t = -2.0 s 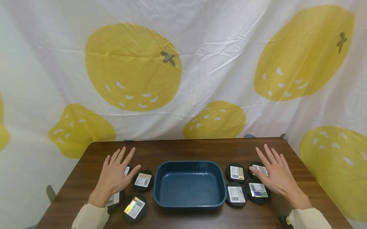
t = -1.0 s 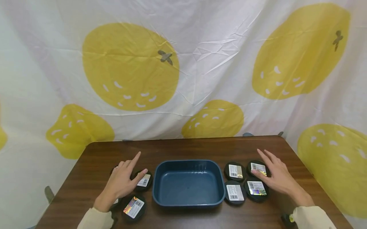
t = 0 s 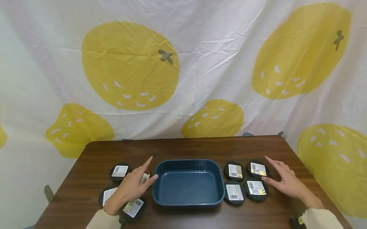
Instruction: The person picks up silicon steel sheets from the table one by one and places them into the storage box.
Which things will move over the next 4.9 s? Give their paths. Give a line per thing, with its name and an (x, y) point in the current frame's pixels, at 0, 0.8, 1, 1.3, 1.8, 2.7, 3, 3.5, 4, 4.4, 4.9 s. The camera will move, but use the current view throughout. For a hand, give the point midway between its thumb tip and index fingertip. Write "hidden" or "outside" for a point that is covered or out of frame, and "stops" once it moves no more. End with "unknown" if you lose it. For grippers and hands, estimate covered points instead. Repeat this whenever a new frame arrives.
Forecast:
black round disc with barcode label: (257, 170) (257, 170) (257, 170) (257, 170) (257, 170) (258, 169) (258, 168) (257, 162) (249, 158) (240, 157) (232, 158)
left hand: (159, 163) (166, 167) stops
right hand: (261, 163) (261, 166) (260, 166) (258, 165) (253, 164) (252, 165) (253, 164) (250, 158) (242, 154) (234, 154) (225, 155)

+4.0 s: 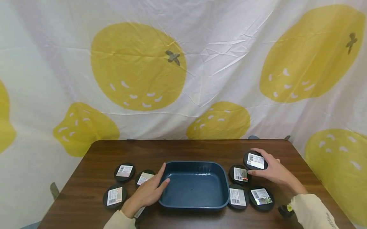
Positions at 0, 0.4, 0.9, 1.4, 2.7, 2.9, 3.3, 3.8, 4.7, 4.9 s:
black round disc with barcode label: (255, 162) (246, 160) (238, 161) (230, 163) (213, 171) (212, 172) (209, 174) (207, 178) (206, 183) (205, 183)
right hand: (248, 157) (239, 157) (231, 157) (223, 160) (207, 168) (206, 169) (204, 171) (202, 175) (203, 180) (202, 180)

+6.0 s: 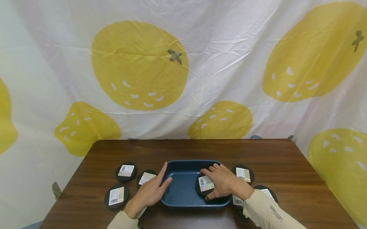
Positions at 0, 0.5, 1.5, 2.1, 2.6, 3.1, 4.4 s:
right hand: (204, 180) (204, 180) (205, 182) (204, 182) (204, 182) (204, 182) (229, 165)

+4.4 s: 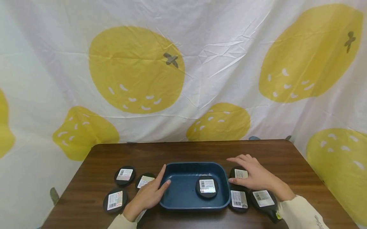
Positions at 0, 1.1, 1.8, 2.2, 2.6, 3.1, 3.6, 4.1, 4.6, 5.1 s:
black round disc with barcode label: (263, 199) (263, 199) (263, 199) (263, 199) (263, 199) (263, 198) (264, 195) (265, 190) (265, 185) (265, 184)
right hand: (227, 166) (250, 173) (258, 188) (257, 192) (256, 194) (255, 195) (256, 192) (257, 185) (258, 181) (257, 180)

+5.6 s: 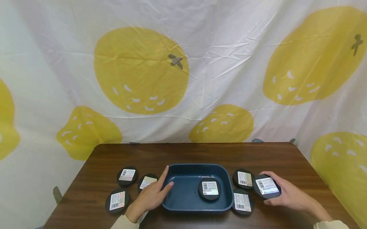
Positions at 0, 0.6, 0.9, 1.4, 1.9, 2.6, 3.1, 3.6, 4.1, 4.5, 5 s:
black round disc with barcode label: (267, 186) (260, 180) (255, 178) (244, 176) (233, 175) (220, 176) (215, 177) (212, 179) (211, 182) stops
right hand: (259, 183) (252, 177) (247, 175) (237, 172) (227, 172) (215, 173) (211, 175) (208, 176) (207, 178) stops

